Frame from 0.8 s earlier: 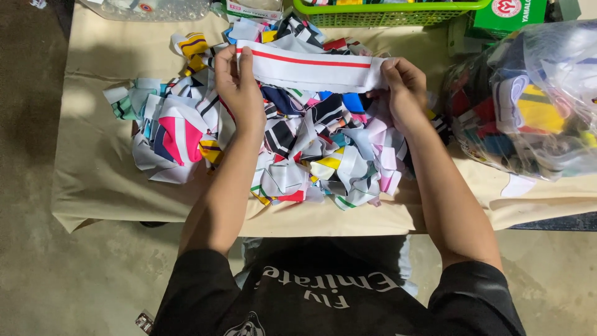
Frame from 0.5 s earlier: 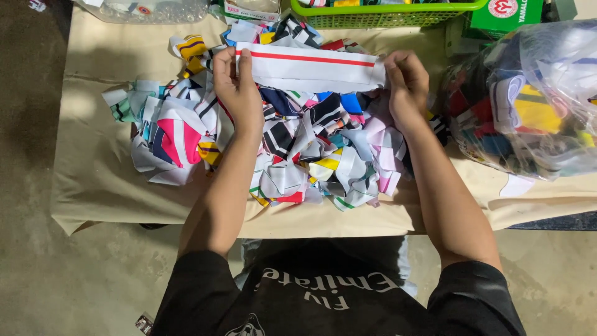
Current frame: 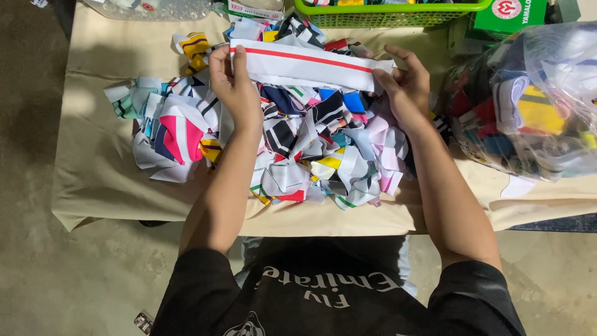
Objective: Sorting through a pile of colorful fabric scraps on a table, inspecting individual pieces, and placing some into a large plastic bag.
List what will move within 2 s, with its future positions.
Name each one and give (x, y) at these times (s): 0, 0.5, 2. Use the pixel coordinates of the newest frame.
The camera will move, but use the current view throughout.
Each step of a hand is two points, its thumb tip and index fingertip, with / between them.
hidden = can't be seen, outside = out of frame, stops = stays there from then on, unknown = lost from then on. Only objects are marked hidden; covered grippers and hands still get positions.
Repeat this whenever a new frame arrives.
white fabric strip with red stripe: (312, 67) (316, 65) (339, 108)
left hand: (237, 50)/(235, 50) (244, 50)/(241, 51) (331, 110)/(337, 100)
right hand: (375, 71)/(383, 51) (388, 63)/(390, 77) (345, 103)/(343, 102)

